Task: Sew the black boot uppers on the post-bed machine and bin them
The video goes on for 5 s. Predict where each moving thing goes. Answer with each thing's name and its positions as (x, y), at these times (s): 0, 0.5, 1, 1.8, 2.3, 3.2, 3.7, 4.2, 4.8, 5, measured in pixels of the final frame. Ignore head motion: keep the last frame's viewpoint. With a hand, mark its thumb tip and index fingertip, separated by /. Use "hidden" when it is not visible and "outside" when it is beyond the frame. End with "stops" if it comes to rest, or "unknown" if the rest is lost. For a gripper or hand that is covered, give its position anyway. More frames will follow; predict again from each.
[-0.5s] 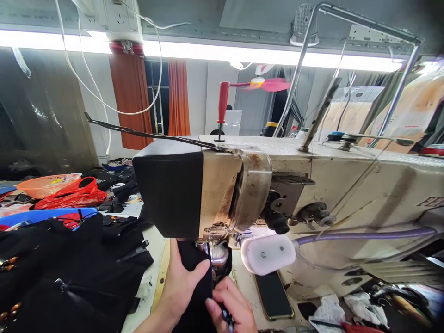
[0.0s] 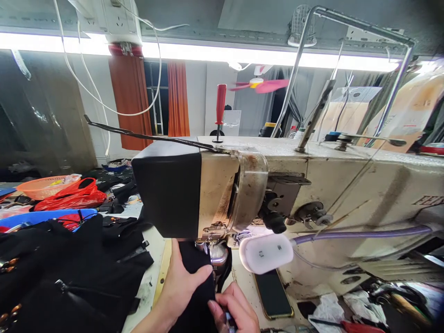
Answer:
blue thread snips: (230, 322) (229, 317) (229, 313) hidden hidden (237, 278) (262, 317) (259, 305) (245, 267) (232, 266)
left hand: (207, 259)/(184, 228) (209, 257)/(193, 232) (209, 261)/(195, 231) (203, 265)/(193, 232) (199, 253)/(198, 231) (187, 249)/(189, 246) (202, 243)/(204, 240) (201, 248)/(201, 247) (200, 254)/(200, 244) (199, 255)/(198, 238)

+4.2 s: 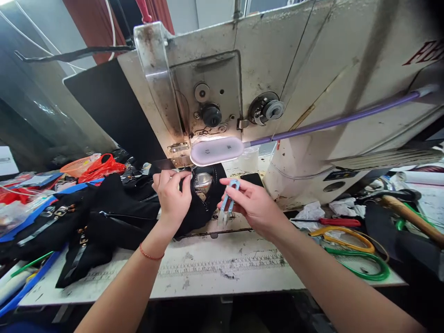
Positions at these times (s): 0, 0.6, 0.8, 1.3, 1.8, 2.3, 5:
blue thread snips: (228, 201) (226, 184) (211, 183) (210, 181) (210, 183) (206, 177) (249, 199)
left hand: (187, 176)/(188, 176) (190, 183)/(190, 177) (189, 183)/(187, 172) (183, 190)/(179, 175) (181, 191)/(177, 177) (178, 192)/(173, 182) (189, 176)/(194, 174)
right hand: (222, 188)/(218, 185) (210, 167)/(211, 171) (201, 173)/(203, 174) (195, 170)/(200, 173) (195, 170)/(201, 173) (192, 171)/(202, 178) (226, 185)/(221, 181)

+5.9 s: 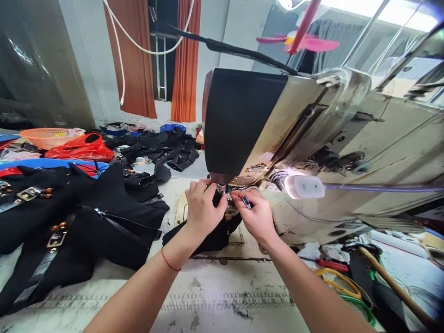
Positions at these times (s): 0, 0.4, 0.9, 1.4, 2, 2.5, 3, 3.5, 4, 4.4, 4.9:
blue thread snips: (246, 202) (246, 202) (246, 202) (268, 221) (311, 279) (306, 292) (298, 287) (280, 231) (245, 193) hidden hidden
left hand: (222, 195)/(218, 189) (216, 187)/(217, 177) (198, 175)/(201, 173) (221, 191)/(225, 191) (226, 193)/(225, 192) (230, 191)/(225, 193) (224, 191)/(221, 192) (228, 193)/(227, 194) stops
right hand: (234, 196)/(230, 196) (232, 195)/(230, 196) (232, 195)/(231, 197) (254, 208)/(247, 204) (290, 261)/(284, 256) (287, 274)/(287, 260) (283, 270)/(282, 257) (282, 230)/(274, 225) (249, 195)/(243, 197) (245, 190)/(240, 190) (247, 189)/(242, 189)

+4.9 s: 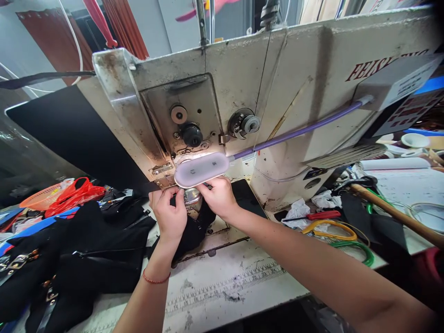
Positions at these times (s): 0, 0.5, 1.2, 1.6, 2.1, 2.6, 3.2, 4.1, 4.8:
blue thread snips: hidden hidden (200, 200) (202, 198) (203, 199) (216, 203) (191, 201) (193, 204) (195, 195)
left hand: (179, 190)/(180, 194) (179, 190)/(180, 194) (179, 190)/(179, 195) (179, 191)/(180, 194) (179, 194)/(176, 193) (171, 197)/(175, 200) (138, 178)/(134, 171) (154, 194)/(157, 195) (189, 222)/(193, 219)
right hand: (195, 182)/(190, 184) (194, 183)/(190, 184) (188, 189)/(193, 190) (184, 186)/(194, 186) (180, 183)/(194, 186) (203, 197)/(203, 204) (173, 197)/(179, 206) (181, 204)/(191, 213) (179, 189)/(183, 193)

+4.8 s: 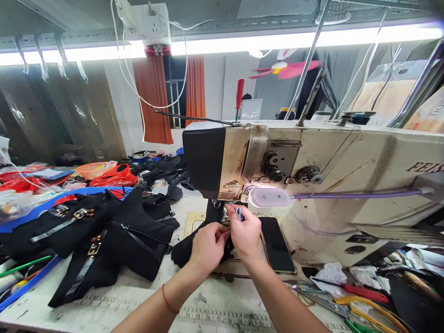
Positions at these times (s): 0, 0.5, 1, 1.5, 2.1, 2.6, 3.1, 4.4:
blue thread snips: (239, 214) (275, 247) (331, 299) (276, 244) (258, 263) (257, 228) (241, 222) (245, 224)
left hand: (225, 235)/(229, 235) (221, 227)/(229, 225) (230, 261)/(232, 258) (213, 219)/(225, 218) (229, 249)/(224, 254) (217, 226)/(220, 228) (219, 225)/(222, 227) (224, 223)/(226, 226)

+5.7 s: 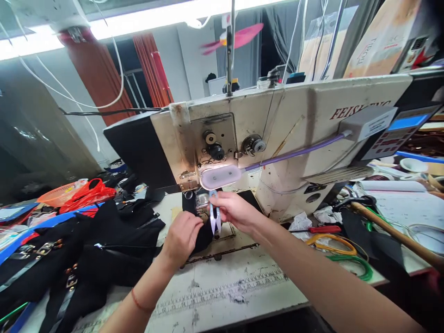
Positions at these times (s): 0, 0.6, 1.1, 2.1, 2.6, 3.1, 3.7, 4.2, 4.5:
blue thread snips: (215, 216) (217, 260) (240, 245) (221, 237) (228, 225) (218, 225) (213, 205) (215, 208) (212, 210)
left hand: (200, 223)/(203, 224) (211, 233)/(211, 237) (204, 234)/(203, 238) (205, 228)/(204, 234) (198, 225)/(201, 231) (189, 227)/(192, 235) (187, 194)/(193, 193) stops
right hand: (207, 197)/(213, 203) (201, 265)/(208, 267) (231, 223)/(229, 233) (218, 234)/(240, 245) (215, 229)/(237, 235) (190, 233)/(197, 235) (199, 197)/(202, 197) stops

